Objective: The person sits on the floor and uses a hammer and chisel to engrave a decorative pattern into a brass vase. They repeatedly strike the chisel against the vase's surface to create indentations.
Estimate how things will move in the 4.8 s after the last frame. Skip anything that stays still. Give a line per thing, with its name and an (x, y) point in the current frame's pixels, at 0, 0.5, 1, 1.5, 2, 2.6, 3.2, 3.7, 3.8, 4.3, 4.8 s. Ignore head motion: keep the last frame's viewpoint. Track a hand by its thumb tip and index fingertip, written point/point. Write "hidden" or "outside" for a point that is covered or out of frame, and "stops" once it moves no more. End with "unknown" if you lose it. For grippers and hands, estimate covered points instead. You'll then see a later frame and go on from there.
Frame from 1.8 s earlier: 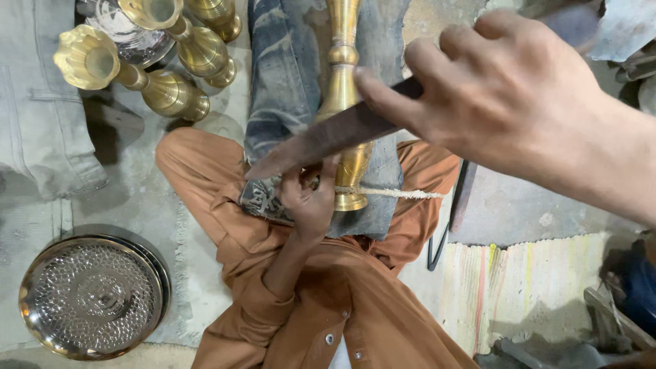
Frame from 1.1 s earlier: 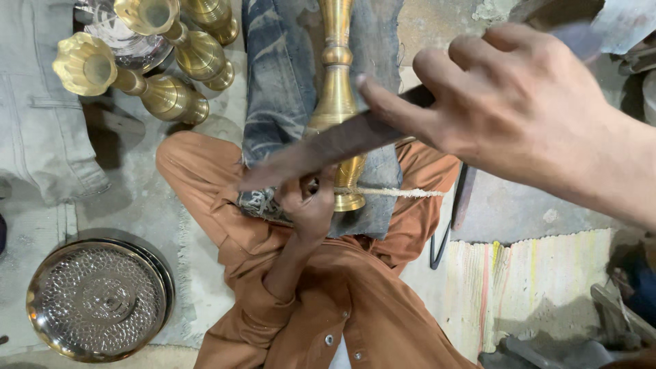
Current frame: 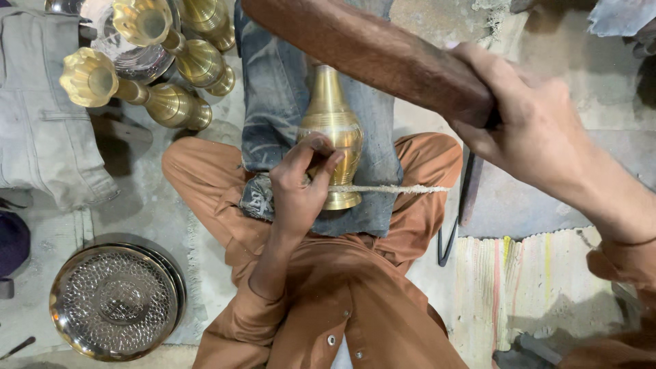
dark wooden mallet stick: (400, 67) (409, 70) (432, 125) (389, 86) (390, 88) (411, 140) (456, 179) (456, 215) (457, 208) (437, 161) (493, 146)
small metal chisel: (319, 153) (323, 158) (324, 172) (325, 166) (327, 172) (328, 177) (211, 193) (183, 230) (174, 223) (184, 122) (340, 80)
left hand: (338, 154)/(327, 146) (342, 157)/(329, 148) (344, 159)/(331, 150) (345, 164)/(330, 155) (345, 165)/(332, 162) (344, 170)/(331, 168) (226, 184)/(209, 179) (202, 204)/(187, 202) (189, 202)/(173, 203) (201, 124)/(188, 100) (338, 105)/(359, 72)
right hand: (457, 112)/(451, 53) (469, 99)/(476, 38) (490, 118)/(445, 87) (467, 132)/(432, 84) (463, 132)/(474, 65) (480, 149)/(468, 97) (452, 208)/(472, 179) (414, 236)/(431, 221) (412, 231)/(430, 216) (396, 191)/(419, 171) (437, 184)/(460, 162)

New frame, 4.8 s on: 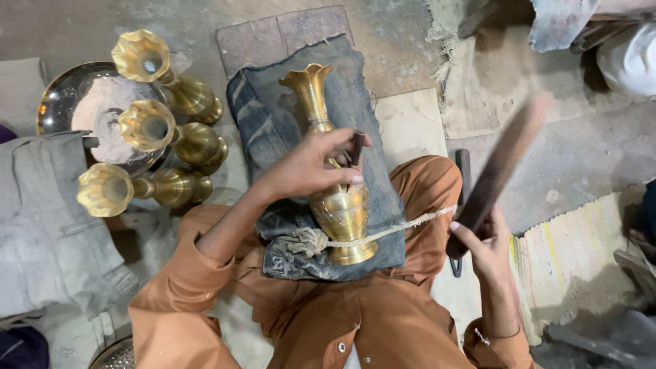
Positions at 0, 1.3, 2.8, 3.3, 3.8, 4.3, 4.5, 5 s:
dark wooden mallet stick: (494, 179) (441, 171) (453, 111) (454, 92) (426, 120) (419, 128) (411, 135) (405, 134)
small metal chisel: (355, 157) (369, 166) (352, 160) (344, 160) (339, 161) (339, 162) stops
left hand: (358, 179)/(370, 146) (363, 187)/(383, 154) (354, 178)/(360, 145) (351, 177)/(346, 142) (347, 178)/(341, 146) (345, 179)/(342, 148) (345, 179)/(340, 146) (344, 181)/(340, 155)
right hand: (453, 221)/(468, 196) (462, 198)/(477, 162) (473, 167)/(477, 127) (465, 155)/(473, 106) (464, 150)/(455, 105) (464, 149)/(448, 100) (463, 151)/(445, 103) (465, 150)/(442, 108)

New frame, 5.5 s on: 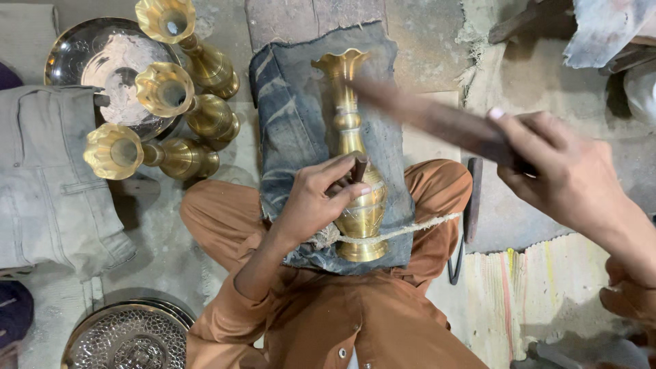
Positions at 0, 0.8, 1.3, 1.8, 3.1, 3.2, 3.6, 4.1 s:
dark wooden mallet stick: (461, 129) (504, 93) (453, 165) (450, 178) (491, 161) (439, 184) (449, 189) (474, 172)
small metal chisel: (358, 172) (355, 183) (356, 189) (355, 194) (360, 199) (360, 200) (358, 205) (323, 182)
left hand: (366, 188)/(362, 160) (362, 194)/(357, 170) (363, 200)/(357, 178) (365, 203)/(358, 182) (365, 212)/(358, 194) (365, 213)/(361, 194) (367, 215)/(367, 193) (345, 188)/(334, 177)
right hand: (507, 165)/(499, 118) (514, 156)/(540, 106) (522, 178)/(519, 140) (513, 185)/(507, 149) (499, 189)/(518, 151) (498, 202)/(492, 171) (504, 200)/(498, 165) (527, 195)/(520, 156)

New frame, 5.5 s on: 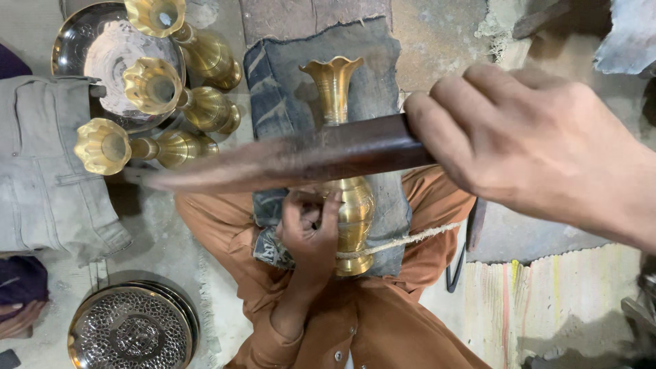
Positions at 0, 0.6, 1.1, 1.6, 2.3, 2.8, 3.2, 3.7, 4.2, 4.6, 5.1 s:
dark wooden mallet stick: (369, 146) (415, 130) (418, 132) (411, 127) (447, 134) (431, 135) (446, 145) (458, 150) (438, 141) (456, 169) (458, 180)
small metal chisel: (314, 203) (316, 205) (321, 201) (328, 194) (331, 198) (334, 197) (342, 201) (343, 204) (347, 202) (352, 210) (362, 175)
left hand: (334, 196)/(318, 188) (338, 194)/(323, 191) (342, 195)/(331, 193) (347, 193)/(337, 194) (351, 193)/(336, 197) (355, 196)/(342, 192) (360, 202)/(345, 193) (363, 201)/(350, 200) (367, 206)/(353, 201) (370, 208)/(357, 198) (372, 194)/(369, 157)
right hand: (448, 121)/(435, 89) (443, 115)/(405, 89) (457, 112)/(424, 85) (475, 117)/(432, 87) (492, 115)/(449, 88) (489, 129)/(441, 92) (500, 136)/(459, 89) (505, 137)/(468, 105) (505, 142)/(479, 111) (511, 168)/(489, 133) (447, 223)/(466, 216)

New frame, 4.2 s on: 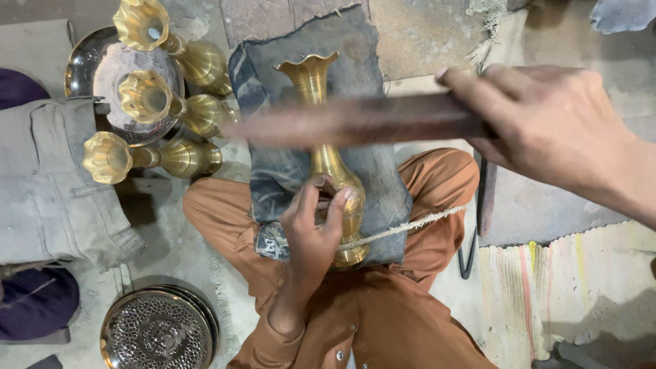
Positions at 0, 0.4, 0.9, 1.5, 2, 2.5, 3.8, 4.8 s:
dark wooden mallet stick: (405, 119) (430, 146) (448, 160) (439, 179) (440, 171) (437, 162) (441, 118) (428, 139)
small metal chisel: (327, 189) (332, 196) (340, 161) (376, 167) (379, 166) (371, 163) (355, 168) (320, 189)
left hand: (346, 191)/(332, 187) (350, 193)/(336, 184) (351, 179)/(346, 143) (373, 189)/(391, 161) (372, 190)/(393, 159) (371, 184)/(380, 146) (361, 184)/(357, 150) (342, 188)/(326, 184)
right hand: (473, 113)/(439, 83) (486, 140)/(456, 105) (439, 204)/(458, 196) (441, 215)/(454, 191) (453, 193)/(474, 155) (450, 184)/(467, 149) (457, 165)/(467, 118) (494, 135)/(446, 104)

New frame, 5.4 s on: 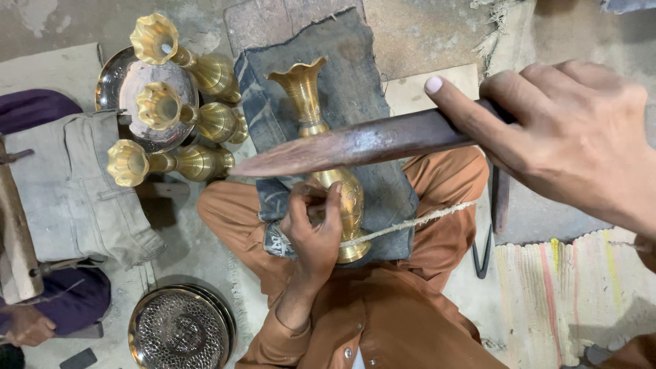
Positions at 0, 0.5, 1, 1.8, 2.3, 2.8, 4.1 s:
dark wooden mallet stick: (425, 131) (429, 135) (422, 137) (415, 128) (465, 167) (452, 232) (436, 216)
small metal chisel: (318, 193) (321, 198) (324, 197) (336, 174) (296, 163) (348, 194) (362, 196)
left hand: (338, 189)/(318, 181) (339, 188)/(321, 174) (342, 188)/(326, 180) (353, 183)/(332, 175) (310, 183)/(303, 146) (349, 220)/(359, 186) (362, 214)/(371, 180)
right hand: (488, 119)/(431, 82) (466, 126)/(420, 83) (462, 128)/(416, 91) (460, 148)/(448, 104) (440, 212)/(456, 198) (415, 268)/(431, 247) (427, 249)/(451, 225)

